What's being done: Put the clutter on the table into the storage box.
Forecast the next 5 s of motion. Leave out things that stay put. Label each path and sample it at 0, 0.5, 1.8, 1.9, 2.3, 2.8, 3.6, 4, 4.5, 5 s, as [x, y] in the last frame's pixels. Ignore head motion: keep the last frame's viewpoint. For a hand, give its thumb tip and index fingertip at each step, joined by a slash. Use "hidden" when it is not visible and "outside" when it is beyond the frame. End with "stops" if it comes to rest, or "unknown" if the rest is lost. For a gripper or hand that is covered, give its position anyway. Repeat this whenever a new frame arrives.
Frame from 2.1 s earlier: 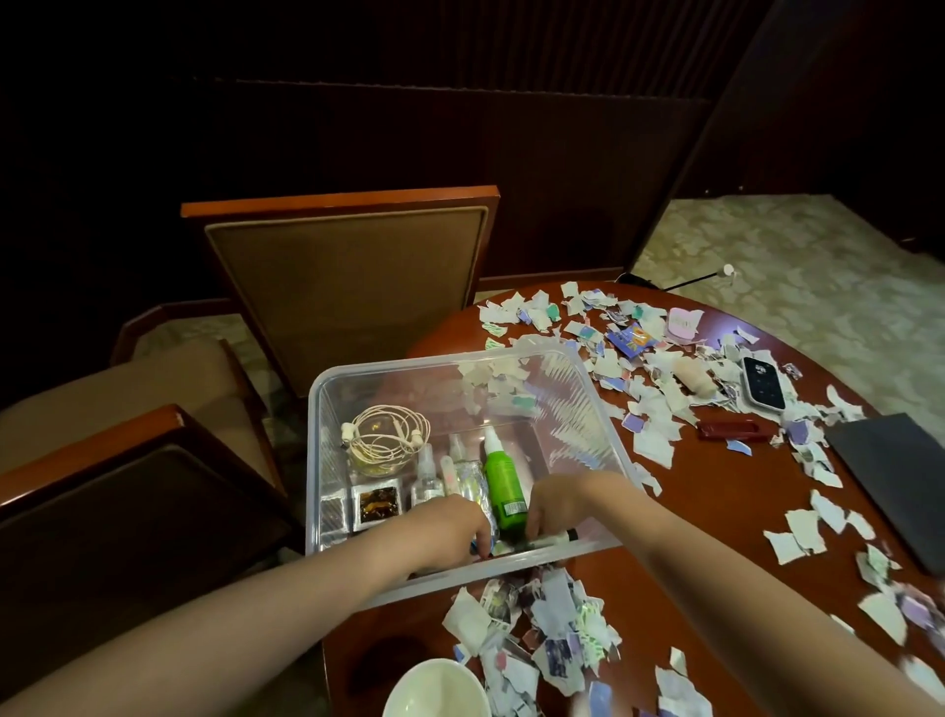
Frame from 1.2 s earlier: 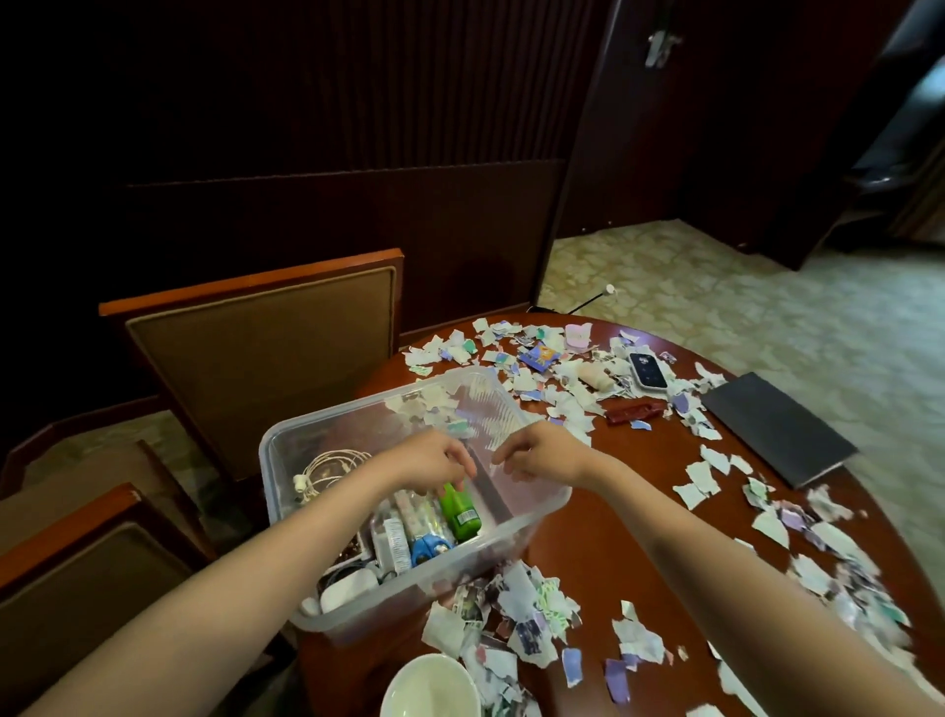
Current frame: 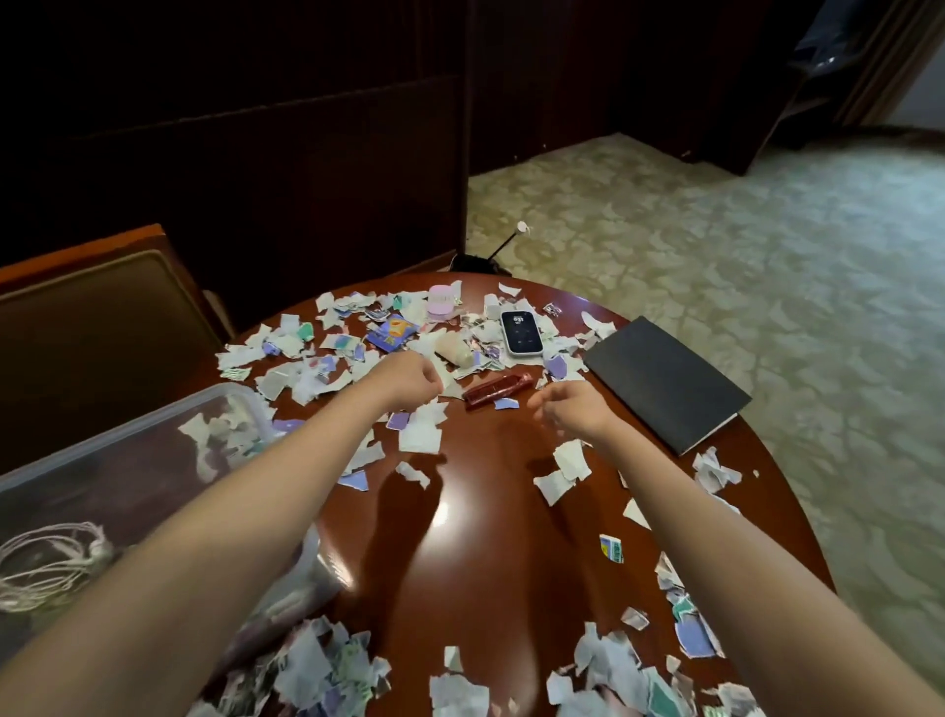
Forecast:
dark red oblong case: [496, 389] [488, 393] [495, 360] [480, 363] [362, 375] [148, 517] [198, 638] [192, 644] [204, 631] [204, 631]
cream cosmetic tube: [452, 349] [459, 350] [420, 318] [404, 314] [235, 334] [36, 478] [129, 496] [243, 466] [224, 484] [214, 484]
left hand: [432, 382]/[439, 390] [432, 350]/[454, 327] [432, 328]/[402, 313] [416, 321]/[382, 308] [258, 355]/[227, 341] [75, 496]/[53, 483] [151, 523]/[145, 481] [231, 479]/[245, 444] [202, 458]/[223, 431] [194, 428]/[201, 429]
right hand: [554, 409]/[534, 412] [502, 395]/[497, 374] [484, 372]/[499, 365] [471, 376]/[485, 370] [362, 389]/[378, 385] [172, 533]/[169, 501] [237, 616]/[227, 605] [237, 619]/[221, 617] [246, 554]/[223, 567] [269, 406]/[232, 420]

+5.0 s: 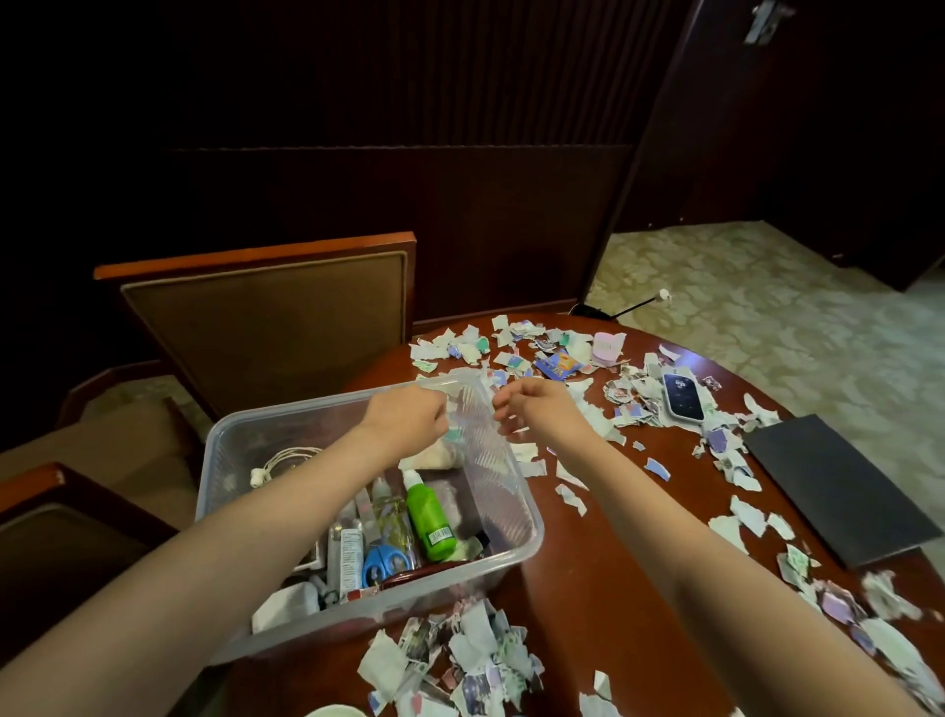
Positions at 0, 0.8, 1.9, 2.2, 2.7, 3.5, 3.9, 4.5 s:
blue and orange snack packet: [558, 367] [558, 367] [572, 362] [569, 370] [580, 354] [480, 347] hidden hidden
black-screen device with white rim: [682, 398] [682, 398] [679, 388] [676, 392] [688, 386] [563, 386] [460, 429] [428, 492]
left hand: [443, 404]/[437, 407] [570, 393]/[565, 402] [576, 366]/[566, 348] [569, 371]/[564, 358] [591, 358]/[576, 339] [494, 349]/[499, 337] [425, 469]/[434, 463] [403, 535]/[417, 517]
right hand: [514, 404]/[496, 407] [656, 446]/[640, 451] [673, 398]/[685, 390] [660, 401]/[692, 391] [673, 393]/[703, 378] [557, 393]/[565, 365] [453, 454]/[460, 407] [422, 488]/[439, 461]

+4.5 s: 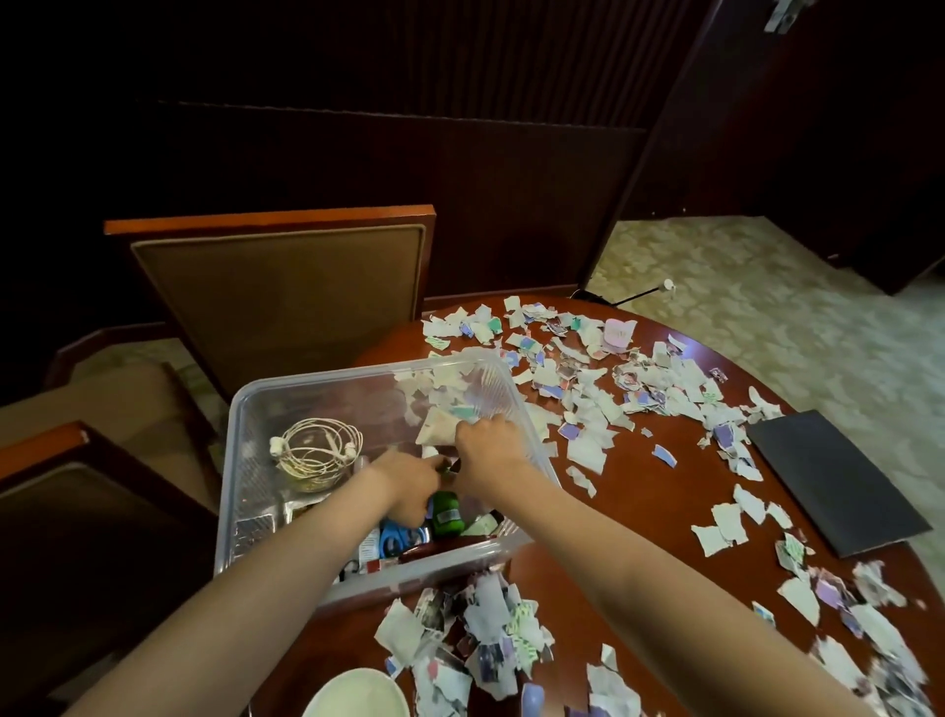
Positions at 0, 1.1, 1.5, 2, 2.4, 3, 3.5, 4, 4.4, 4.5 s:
cream cosmetic tube: [439, 429] [439, 429] [439, 429] [434, 427] [423, 415] [407, 417] [422, 437] stops
blue and orange snack packet: hidden hidden hidden [306, 486] [287, 500] [313, 522] stops
black-screen device with white rim: [450, 467] [463, 475] [464, 477] [473, 483] stops
right hand: [445, 463]/[461, 438] [477, 500]/[460, 455] [468, 499]/[461, 476] [461, 430]/[447, 403] [441, 431]/[411, 406] [430, 396]/[426, 392] [449, 438]/[454, 432] [463, 418]/[463, 416] [509, 353]/[499, 359] [541, 351]/[532, 358]

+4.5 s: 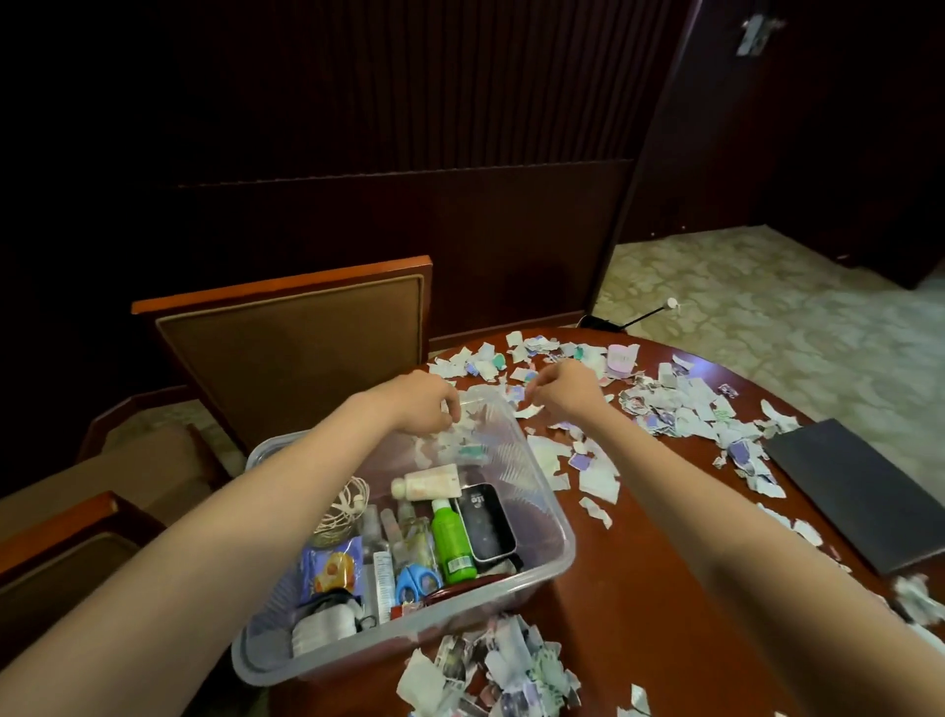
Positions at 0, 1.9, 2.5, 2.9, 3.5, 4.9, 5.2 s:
pink oval case: [622, 358] [631, 357] [638, 355] [572, 354] [470, 451] [484, 514] [485, 516]
left hand: [449, 414]/[463, 419] [625, 351]/[612, 353] [634, 357]/[619, 344] [568, 353]/[556, 335] [469, 472]/[465, 445] [459, 518]/[482, 519] [462, 514]/[483, 513]
right hand: [534, 388]/[527, 395] [638, 364]/[638, 358] [644, 359]/[648, 353] [576, 359]/[580, 350] [475, 474]/[468, 456] [490, 494]/[498, 507] [484, 504]/[498, 499]

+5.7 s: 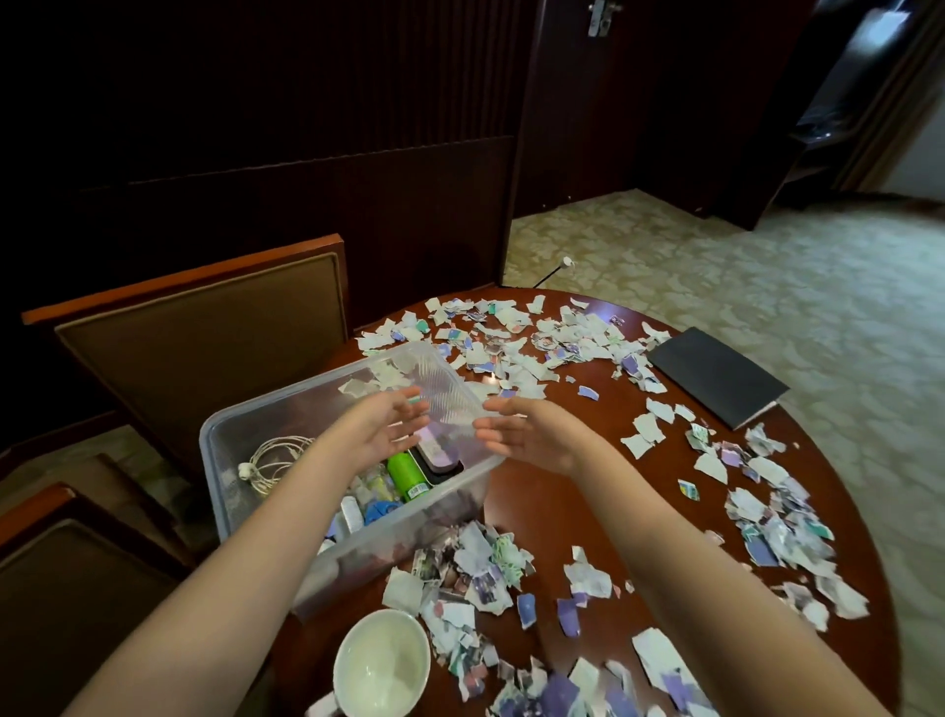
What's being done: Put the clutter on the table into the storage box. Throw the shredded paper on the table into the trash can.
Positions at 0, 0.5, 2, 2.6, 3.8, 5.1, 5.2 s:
left hand: [411, 415]/[426, 392] [517, 420]/[538, 401] [733, 539]/[749, 533] [749, 468]/[766, 463] [806, 541]/[766, 476] [750, 480]/[737, 468] [749, 477]/[728, 462]
right hand: [495, 413]/[480, 412] [613, 491]/[595, 485] [798, 544]/[782, 539] [816, 443]/[806, 439] [774, 495]/[750, 457] [784, 448]/[789, 474] [782, 450]/[803, 475]

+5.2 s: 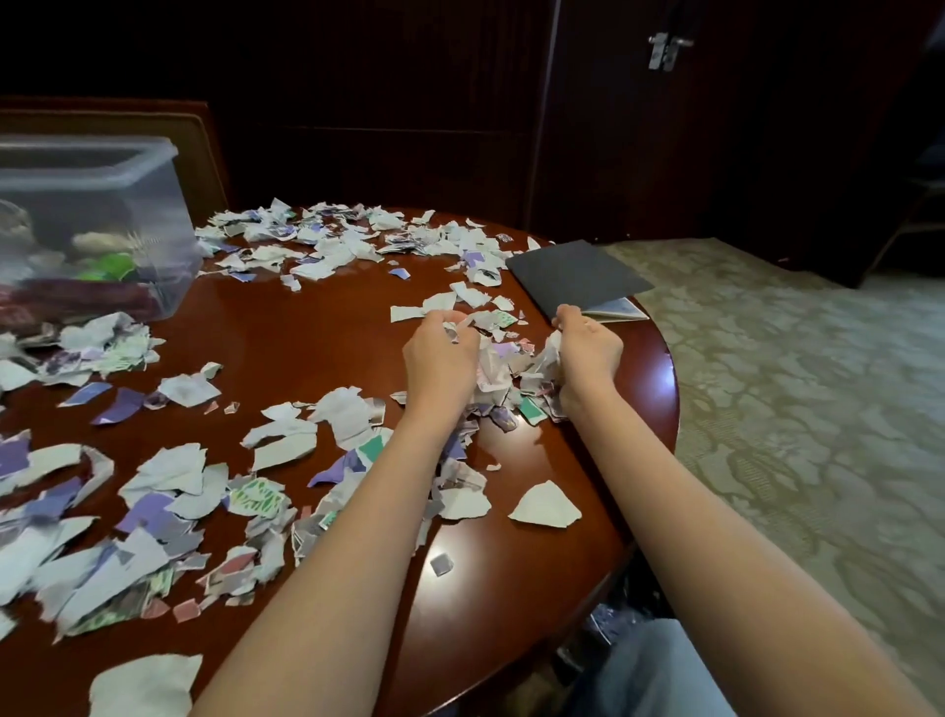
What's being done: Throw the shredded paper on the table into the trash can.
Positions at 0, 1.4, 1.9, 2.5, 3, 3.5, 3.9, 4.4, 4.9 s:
handful of torn paper scraps: [509, 370] [713, 275] [763, 424] [678, 549] [651, 598] [636, 615] [636, 628] stops
left hand: [462, 312]/[459, 304] [732, 279]/[758, 293] [785, 432]/[813, 456] [703, 558]/[725, 564] [677, 582]/[691, 585] [671, 577]/[664, 590] [679, 562]/[667, 569] [741, 479]/[756, 481] [704, 358]/[720, 336]
right hand: [557, 312]/[560, 333] [750, 278]/[745, 295] [802, 435]/[813, 447] [717, 550]/[719, 557] [682, 589]/[684, 580] [686, 602]/[668, 606] [721, 599]/[702, 599] [749, 523]/[748, 510] [708, 395]/[715, 369]

